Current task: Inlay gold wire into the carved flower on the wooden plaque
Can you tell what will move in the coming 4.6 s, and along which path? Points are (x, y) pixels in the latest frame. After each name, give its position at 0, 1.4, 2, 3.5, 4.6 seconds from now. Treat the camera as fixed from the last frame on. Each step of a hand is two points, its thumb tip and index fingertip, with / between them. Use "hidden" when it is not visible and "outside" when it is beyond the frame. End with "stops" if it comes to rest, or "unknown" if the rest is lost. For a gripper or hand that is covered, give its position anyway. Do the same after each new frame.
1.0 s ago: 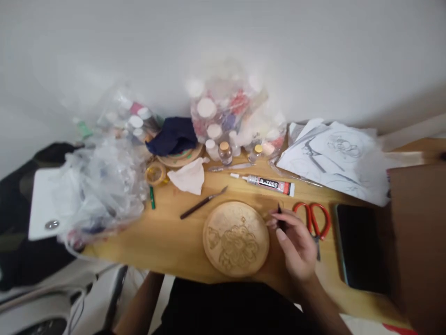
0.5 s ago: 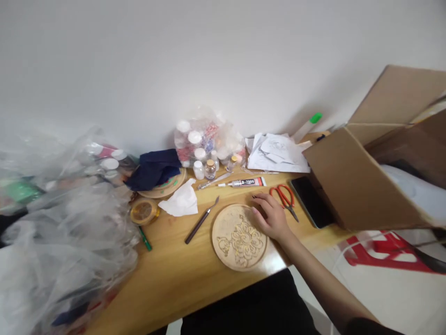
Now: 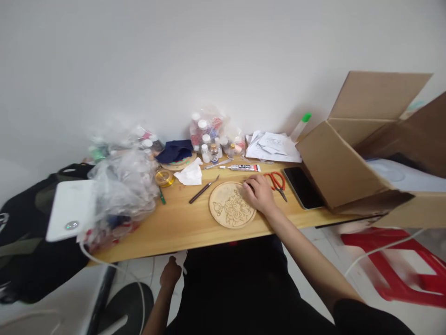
short piece of gold wire: hidden hidden hidden (237, 167) (231, 175)
left hand: (189, 261)/(185, 254) (234, 183)/(237, 180) (226, 179)/(234, 179) (229, 177)/(233, 178) (231, 174)/(230, 180)
right hand: (244, 184)/(243, 186) (261, 178)/(259, 178) (257, 173)/(257, 175) (239, 170)/(241, 172) (234, 175)/(232, 174)

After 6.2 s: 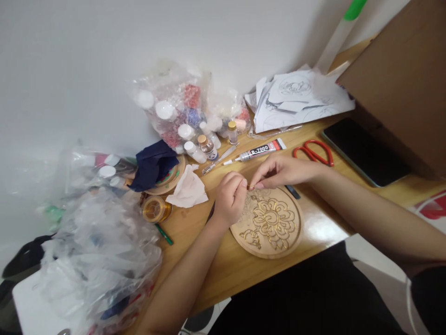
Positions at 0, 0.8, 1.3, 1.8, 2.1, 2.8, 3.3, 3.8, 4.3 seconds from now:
short piece of gold wire: (249, 188) (247, 166) (252, 176) (263, 161) (267, 152) (251, 163) (248, 167) stops
left hand: (244, 179)/(246, 193) (245, 183)/(253, 184) (247, 187)/(252, 184) (253, 175)/(260, 175) (223, 163)/(258, 170) (241, 179)/(243, 181) (247, 188)/(244, 184) (248, 187)/(244, 184) (247, 183)/(241, 181)
right hand: (257, 191)/(248, 191) (252, 161)/(248, 165) (257, 176)/(252, 178) (266, 156)/(253, 162) (271, 146)/(264, 158) (259, 162)/(251, 162) (257, 167)/(250, 166) stops

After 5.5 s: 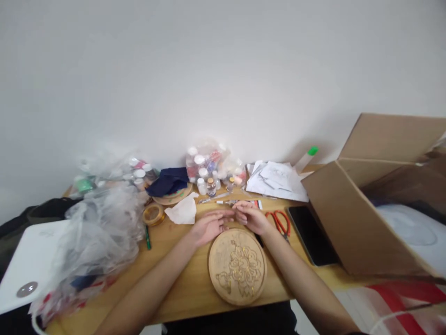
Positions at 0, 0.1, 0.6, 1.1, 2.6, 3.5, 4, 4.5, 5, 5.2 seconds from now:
short piece of gold wire: (232, 207) (234, 205) hidden hidden (229, 209) (225, 216) (222, 219) (224, 217) (232, 210) (230, 209)
left hand: (224, 215)/(230, 213) (218, 212)/(229, 209) (190, 232)/(244, 219) (193, 234)/(243, 222) (226, 216)/(226, 214) (215, 206)/(221, 208) (218, 209)/(222, 208) (219, 209)/(224, 210) (226, 218)/(228, 215) (227, 217)/(227, 212)
right hand: (235, 206)/(228, 207) (236, 205)/(228, 203) (235, 205)/(229, 203) (238, 210)/(236, 213) (232, 207)/(228, 207) (226, 218)/(223, 214) (223, 223)/(222, 216) (224, 221)/(223, 218) (232, 206)/(231, 213) (231, 209)/(232, 213)

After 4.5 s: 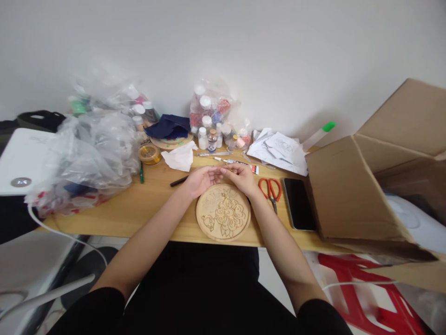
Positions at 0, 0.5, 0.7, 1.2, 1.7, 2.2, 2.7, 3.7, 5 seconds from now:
short piece of gold wire: (220, 168) (229, 164) (228, 164) (225, 169) (223, 172) (226, 175) (227, 176) stops
left hand: (216, 162)/(221, 166) (222, 171)/(224, 169) (223, 171)/(224, 166) (218, 174)/(224, 169) (220, 175)/(225, 171) (218, 177)/(224, 176) (218, 177)/(224, 177) (218, 176)/(224, 176) (225, 176)/(223, 181)
right hand: (219, 170)/(219, 171) (231, 159)/(228, 168) (228, 164)/(228, 169) (228, 173)/(224, 174) (225, 176)/(225, 179) (227, 176)/(226, 178) (229, 177)/(229, 180) (231, 179)/(232, 181) (233, 174)/(235, 177)

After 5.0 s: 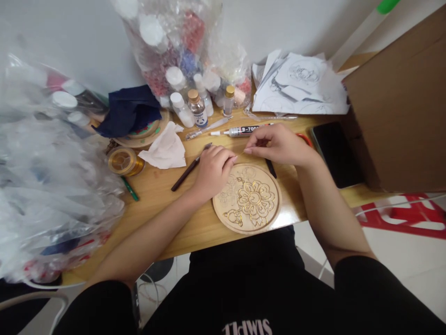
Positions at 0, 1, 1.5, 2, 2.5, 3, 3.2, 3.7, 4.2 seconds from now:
right hand: (245, 152)/(248, 153) (240, 156)/(237, 161) (238, 153)/(233, 154) (239, 151)/(236, 154) (237, 149)/(233, 151) (237, 150)/(236, 154) (236, 154)/(237, 158) stops

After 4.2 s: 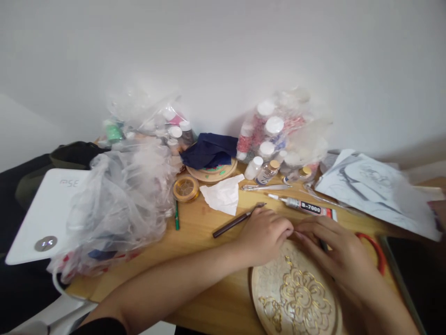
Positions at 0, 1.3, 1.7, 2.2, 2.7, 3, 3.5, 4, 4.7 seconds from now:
left hand: (288, 230)/(287, 237) (288, 228)/(292, 220) (291, 228)/(286, 233) (291, 226)/(284, 235) (288, 226)/(283, 237) (286, 226)/(283, 237) (282, 226)/(283, 237) (282, 228)/(283, 238) (280, 229)/(283, 237)

